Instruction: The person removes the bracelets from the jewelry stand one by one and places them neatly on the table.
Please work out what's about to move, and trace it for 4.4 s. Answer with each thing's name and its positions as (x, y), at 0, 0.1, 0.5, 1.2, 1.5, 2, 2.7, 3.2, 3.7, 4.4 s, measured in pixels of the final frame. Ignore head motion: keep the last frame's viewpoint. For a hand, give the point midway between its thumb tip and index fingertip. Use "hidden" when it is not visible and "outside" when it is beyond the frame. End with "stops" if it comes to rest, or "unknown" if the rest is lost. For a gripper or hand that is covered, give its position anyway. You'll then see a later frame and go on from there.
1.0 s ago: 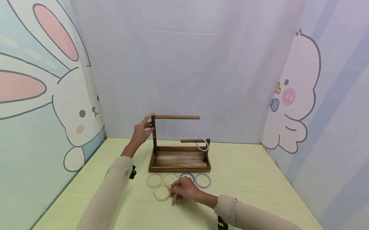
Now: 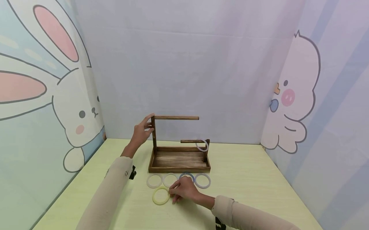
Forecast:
right hand: (168, 195) (168, 195) (168, 195) (170, 192) (175, 188) (184, 179) (196, 169) (204, 161) (207, 156) (205, 153)

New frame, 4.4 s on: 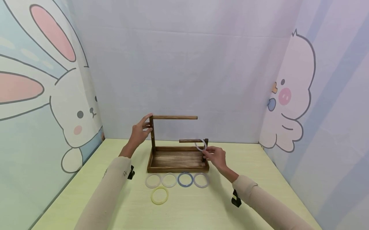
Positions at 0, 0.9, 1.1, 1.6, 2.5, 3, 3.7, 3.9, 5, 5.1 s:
pale lavender bangle bracelet: (200, 145) (195, 146) (192, 146) (188, 146) (181, 147) (180, 148) (181, 157) (181, 161) (177, 187) (177, 188)
right hand: (204, 152) (197, 153) (195, 154) (190, 153) (184, 153) (184, 156) (185, 163) (185, 166) (183, 190) (183, 192)

